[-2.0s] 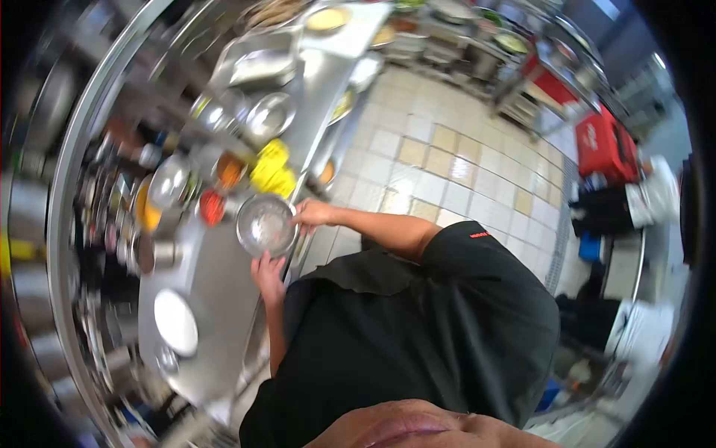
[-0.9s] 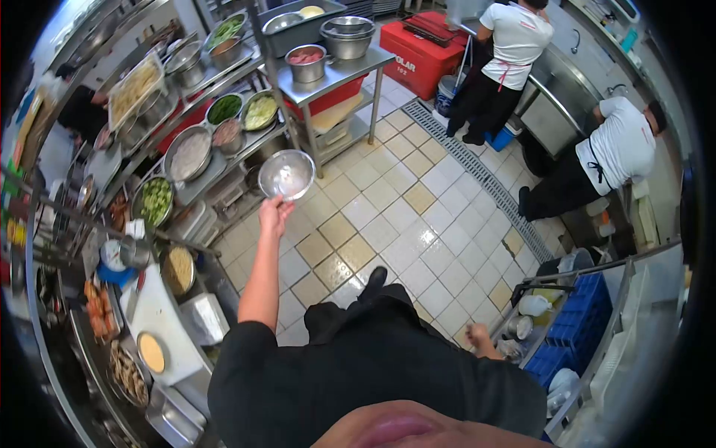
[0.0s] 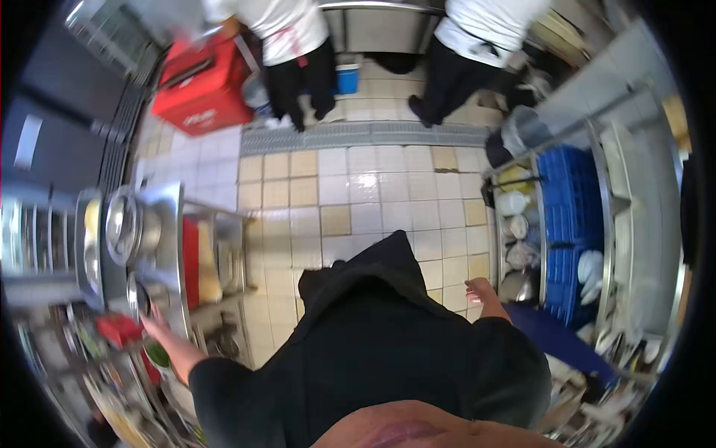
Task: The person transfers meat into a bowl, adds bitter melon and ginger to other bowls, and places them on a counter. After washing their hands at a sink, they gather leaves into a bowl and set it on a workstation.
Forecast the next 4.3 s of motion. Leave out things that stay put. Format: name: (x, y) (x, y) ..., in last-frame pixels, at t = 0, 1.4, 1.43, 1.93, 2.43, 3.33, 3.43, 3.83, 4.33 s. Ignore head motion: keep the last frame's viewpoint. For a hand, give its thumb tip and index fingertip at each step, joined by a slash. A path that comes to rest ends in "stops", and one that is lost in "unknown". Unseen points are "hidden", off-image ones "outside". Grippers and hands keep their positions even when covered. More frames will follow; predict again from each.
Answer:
left hand: (139, 311)/(146, 310) (326, 50)/(322, 54) (326, 46)/(322, 50) (307, 51)/(301, 58) outside outside outside (261, 16)/(258, 20) (325, 68)/(329, 73)
right hand: (464, 281)/(466, 284) outside outside outside outside outside outside outside outside

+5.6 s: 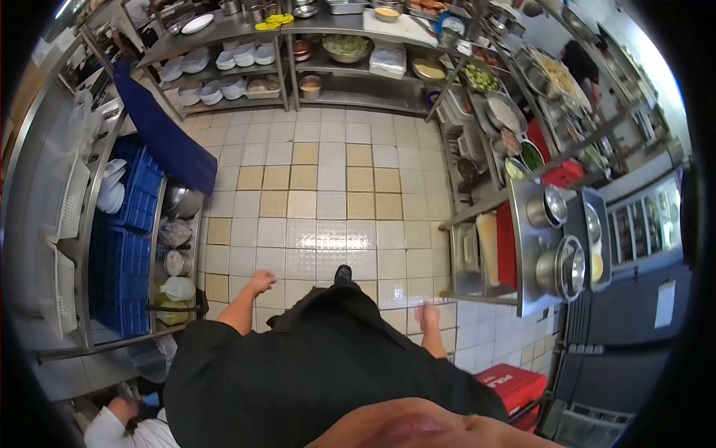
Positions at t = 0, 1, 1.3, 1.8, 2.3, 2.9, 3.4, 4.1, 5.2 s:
yellow cloth: (273, 21) (273, 21) (273, 21) (269, 20) (206, 30) (151, 47) (140, 45) hidden hidden
left hand: (277, 280)/(275, 281) (206, 129)/(208, 133) (215, 145)/(215, 153) (196, 126)/(196, 129) (169, 95)/(168, 100) (137, 123)/(139, 128) (107, 112)/(108, 115) (81, 90)/(82, 91) (83, 92)/(83, 92)
right hand: (424, 301)/(420, 304) (330, 133)/(330, 132) (287, 84)/(290, 87) (260, 24)/(269, 20) (204, 38)/(205, 36) (154, 52)/(154, 50) (131, 58)/(135, 57) (102, 69)/(103, 69) (82, 87)/(81, 88)

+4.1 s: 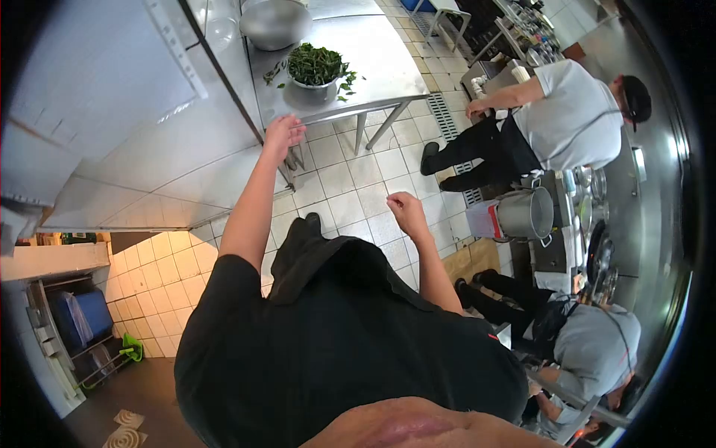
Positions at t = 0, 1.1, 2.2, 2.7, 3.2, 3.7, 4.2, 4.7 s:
steel bowl of green leaves: (314, 71) (305, 87) (327, 146) (332, 144) (331, 137) stops
handful of loose green leaves: (347, 84) (337, 74) (333, 74) (342, 84) (338, 82) (340, 83) (336, 88) (326, 98)
left hand: (294, 113)/(296, 115) (301, 112)/(297, 115) (328, 173)/(324, 173) (334, 169)/(331, 170) (338, 159)/(336, 161) (340, 160)/(339, 161) (343, 157)/(341, 158) (344, 155)/(342, 156)
right hand: (391, 202)/(392, 199) (329, 44)/(325, 43) (294, 58)/(290, 54) (317, 73)/(315, 73) (314, 68)/(312, 61) (344, 69)/(341, 63) (332, 79)/(329, 68) (326, 100)/(322, 93)

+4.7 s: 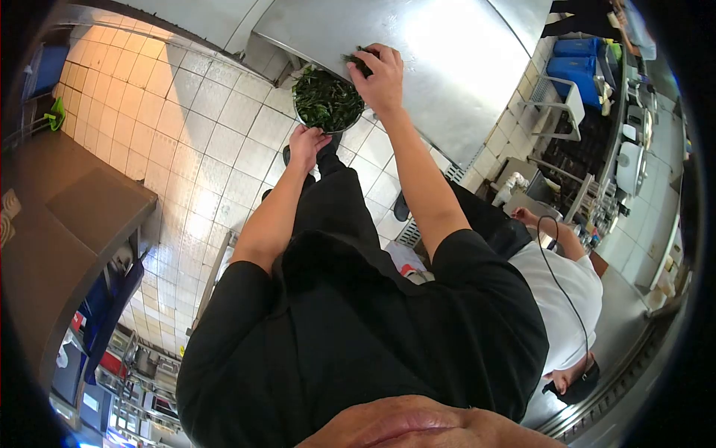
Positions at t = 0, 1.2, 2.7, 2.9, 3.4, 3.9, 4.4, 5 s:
steel bowl of green leaves: (328, 99) (285, 111) (114, 251) (119, 268) (153, 308) (138, 339) (124, 354) (133, 375)
left hand: (318, 130)/(315, 128) (283, 142)/(282, 134) (145, 256)/(143, 251) (154, 267)/(151, 264) (185, 302)/(182, 299) (160, 335)/(158, 331) (138, 349)/(140, 348) (145, 370)/(145, 369)
right hand: (354, 66)/(359, 54) (352, 107)/(351, 102) (121, 198)/(121, 197) (116, 220)/(116, 219) (139, 270)/(139, 269) (123, 308)/(124, 308) (112, 332)/(112, 331) (123, 360)/(123, 359)

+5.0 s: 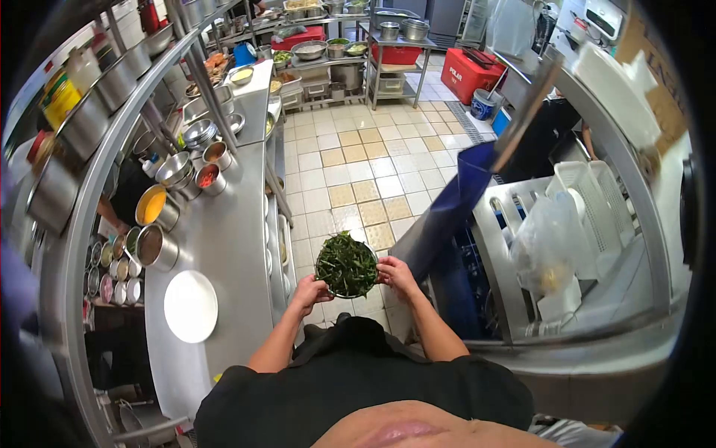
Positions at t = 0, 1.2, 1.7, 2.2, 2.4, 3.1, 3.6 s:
steel bowl of green leaves: (346, 265) (290, 82) (281, 57) (266, 52) (260, 54) stops
left hand: (325, 286)/(325, 283) (283, 99)/(281, 100) (278, 69)/(276, 71) (267, 62)/(266, 64) (262, 64)/(261, 65) (261, 68)/(261, 70) outside
right hand: (378, 266)/(378, 264) (332, 91)/(331, 96) (354, 84)/(353, 87) (331, 66)/(331, 69) (328, 64)/(328, 66) (306, 60)/(305, 62) (274, 31)/(273, 33)

